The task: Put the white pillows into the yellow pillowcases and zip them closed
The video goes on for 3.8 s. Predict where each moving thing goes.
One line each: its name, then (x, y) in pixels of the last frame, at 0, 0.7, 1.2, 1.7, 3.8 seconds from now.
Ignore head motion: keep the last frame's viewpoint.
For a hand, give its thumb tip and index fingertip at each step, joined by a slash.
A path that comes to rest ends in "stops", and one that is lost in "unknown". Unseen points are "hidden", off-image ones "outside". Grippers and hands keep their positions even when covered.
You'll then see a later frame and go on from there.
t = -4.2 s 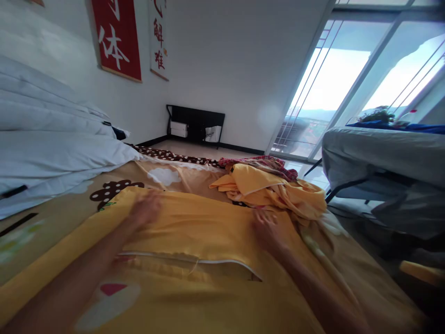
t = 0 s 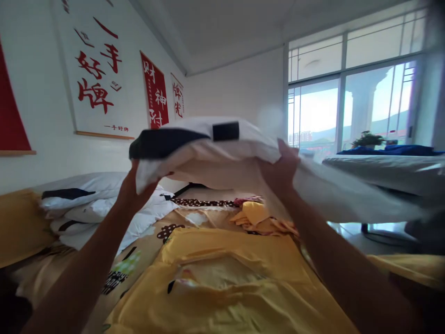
yellow zippered pillowcase: (226, 283) (226, 283) (226, 283) (226, 283) (174, 262)
white pillow with black trim: (222, 156) (288, 307) (265, 282) (292, 286) (266, 251)
right hand: (254, 161)/(260, 153) (272, 212)/(262, 200) (261, 221)/(254, 220) (265, 293)/(244, 265) (210, 260)/(209, 259)

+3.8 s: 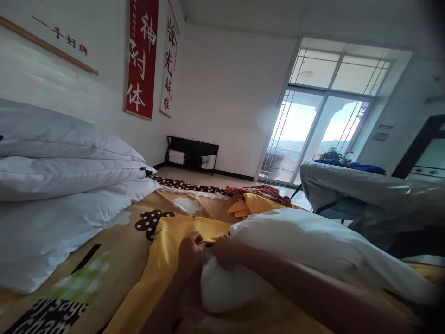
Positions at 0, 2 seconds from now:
yellow zippered pillowcase: (177, 274) (184, 280)
white pillow with black trim: (299, 255) (309, 278)
left hand: (201, 243)/(202, 246) outside/(238, 321)
right hand: (221, 261)/(218, 259) (265, 323)/(247, 311)

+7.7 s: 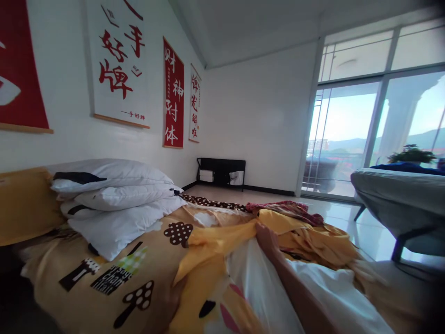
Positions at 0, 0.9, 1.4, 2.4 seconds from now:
yellow zippered pillowcase: (209, 274) (223, 258) (239, 268) (235, 291)
white pillow with black trim: (282, 295) (310, 297) (308, 300) (338, 313)
left hand: (184, 273)/(182, 269) (180, 278)/(180, 268) (207, 260)/(204, 250) unknown
right hand: (260, 230)/(256, 230) (287, 295)/(276, 289) (300, 268)/(289, 255) (265, 260)/(262, 246)

